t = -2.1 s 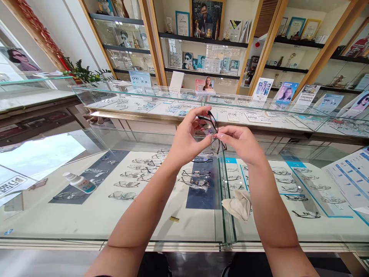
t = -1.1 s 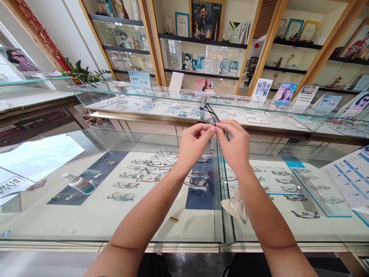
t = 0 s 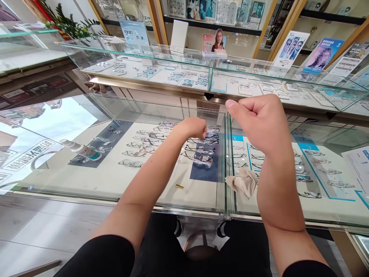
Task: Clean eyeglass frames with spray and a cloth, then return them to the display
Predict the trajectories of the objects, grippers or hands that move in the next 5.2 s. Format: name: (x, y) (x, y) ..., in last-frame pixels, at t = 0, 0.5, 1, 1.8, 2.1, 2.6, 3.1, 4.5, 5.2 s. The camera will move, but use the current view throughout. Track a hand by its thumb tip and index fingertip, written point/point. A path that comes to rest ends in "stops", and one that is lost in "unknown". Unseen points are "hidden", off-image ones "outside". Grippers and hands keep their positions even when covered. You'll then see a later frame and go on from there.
black thin-rimmed eyeglasses: (199, 142) (198, 144) (198, 143) (199, 139) (203, 134) (218, 117) (215, 133) stops
left hand: (200, 140)/(202, 140) (199, 141)/(201, 141) (199, 141)/(201, 139) (203, 133)/(203, 132) unknown
right hand: (230, 104)/(261, 121) (224, 104)/(245, 125) (222, 106)/(242, 127) (221, 109)/(237, 128) (216, 106)/(237, 131) (279, 89)/(255, 125) (235, 124)/(234, 142) (218, 137)/(219, 138) (242, 127)/(238, 128)

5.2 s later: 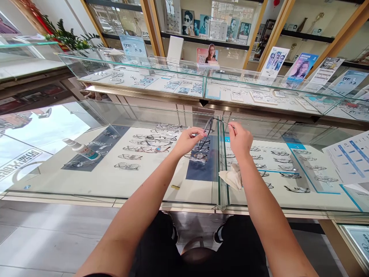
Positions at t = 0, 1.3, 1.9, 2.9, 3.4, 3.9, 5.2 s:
black thin-rimmed eyeglasses: (207, 132) (192, 122) (206, 132) (195, 126) (207, 133) (211, 128) (209, 135)
small white spray bottle: (82, 149) (82, 149) (82, 149) (82, 149) (79, 154) (111, 136) (188, 136)
left hand: (205, 134)/(205, 137) (192, 122)/(193, 122) (205, 130)/(205, 129) (167, 131)/(169, 129) (96, 149)/(76, 146) (113, 123)/(121, 134) (185, 117)/(192, 139)
right hand: (231, 126)/(228, 127) (224, 128)/(228, 134) (209, 136)/(210, 128) (212, 134)/(210, 130) (215, 134)/(214, 131) (219, 131)/(217, 129) (214, 131)/(211, 134)

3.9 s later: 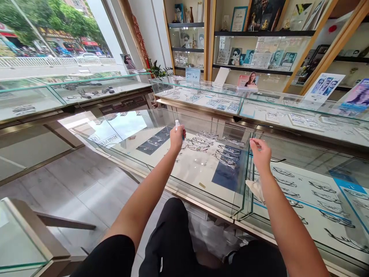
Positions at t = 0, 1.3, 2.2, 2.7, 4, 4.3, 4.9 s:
black thin-rimmed eyeglasses: (244, 138) (243, 143) (242, 144) (237, 145) (255, 138) (261, 138) (267, 136)
small white spray bottle: (179, 131) (227, 140) (228, 139) (229, 140) (172, 136) (162, 141) (166, 140)
left hand: (182, 123)/(183, 131) (228, 126)/(229, 143) (229, 127)/(230, 141) (232, 132)/(230, 145) (177, 138)/(172, 133) (167, 142)/(160, 138) (214, 156)/(212, 151)
right hand: (252, 141)/(250, 140) (248, 141)/(244, 143) (247, 141)/(244, 144) (239, 145)/(235, 149) (258, 137)/(253, 139) (265, 137)/(260, 139) (270, 135)/(265, 137)

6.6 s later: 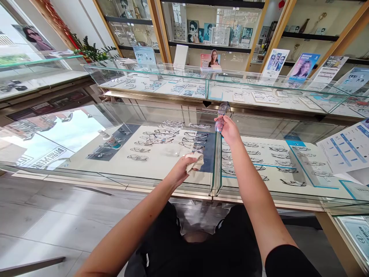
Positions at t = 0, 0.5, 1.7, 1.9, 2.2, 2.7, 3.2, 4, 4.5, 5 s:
black thin-rimmed eyeglasses: (221, 118) (221, 117) (220, 118) (220, 119) (219, 119) (209, 123) (204, 125) (198, 129) stops
beige cleaning cloth: (195, 162) (199, 164) (191, 162) (188, 163) (189, 152) (193, 117) (194, 121) (194, 122) stops
left hand: (198, 160)/(197, 157) (202, 169)/(197, 167) (190, 163)/(193, 154) (189, 164)/(191, 156) (184, 153)/(188, 144) (183, 123)/(192, 110) (192, 124)/(194, 115) (198, 120)/(197, 124) (195, 118)/(196, 124) (197, 121)/(198, 122)
right hand: (223, 116)/(220, 118) (223, 117)/(219, 118) (221, 117)/(218, 119) (221, 117)/(218, 119) (220, 117)/(217, 120) (212, 122)/(209, 125) (205, 125)/(203, 129) (199, 127)/(197, 131) stops

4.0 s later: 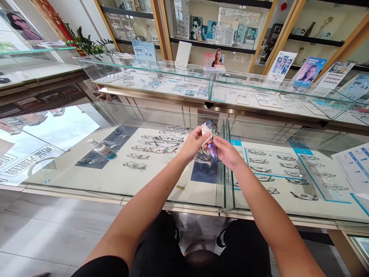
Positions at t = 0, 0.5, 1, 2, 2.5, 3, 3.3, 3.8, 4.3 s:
black thin-rimmed eyeglasses: (211, 142) (211, 142) (211, 142) (210, 143) (206, 148) (208, 144) (206, 147) (208, 144) (205, 146)
left hand: (212, 132)/(208, 135) (209, 129)/(207, 134) (211, 133)/(210, 133) (210, 139)/(209, 135) (203, 125)/(206, 138) (212, 138)/(209, 134) (206, 128)/(207, 136) (207, 132)/(208, 135) (206, 128)/(206, 137)
right hand: (213, 140)/(209, 143) (212, 141)/(208, 145) (211, 141)/(207, 144) (212, 142)/(208, 147) (206, 148)/(203, 152) (210, 144)/(206, 148) (206, 147)/(203, 151) (211, 143)/(207, 148) (206, 146)/(203, 151)

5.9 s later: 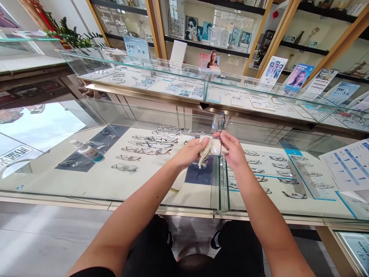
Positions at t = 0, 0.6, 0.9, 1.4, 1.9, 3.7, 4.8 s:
black thin-rimmed eyeglasses: (217, 134) (212, 137) (215, 137) (214, 135) (215, 137) (220, 133) (236, 128)
beige cleaning cloth: (210, 148) (209, 152) (210, 153) (209, 156) (213, 154) (213, 149) (224, 148)
left hand: (209, 137)/(208, 148) (212, 141)/(211, 149) (216, 148)/(214, 149) (215, 144)/(213, 146) (214, 147)/(213, 149) (207, 134)/(212, 144) (222, 159)/(231, 143)
right hand: (220, 134)/(214, 137) (212, 139)/(207, 140) (214, 137)/(208, 137) (213, 137)/(208, 139) (217, 135)/(211, 137) (223, 132)/(217, 133) (237, 127)/(232, 129)

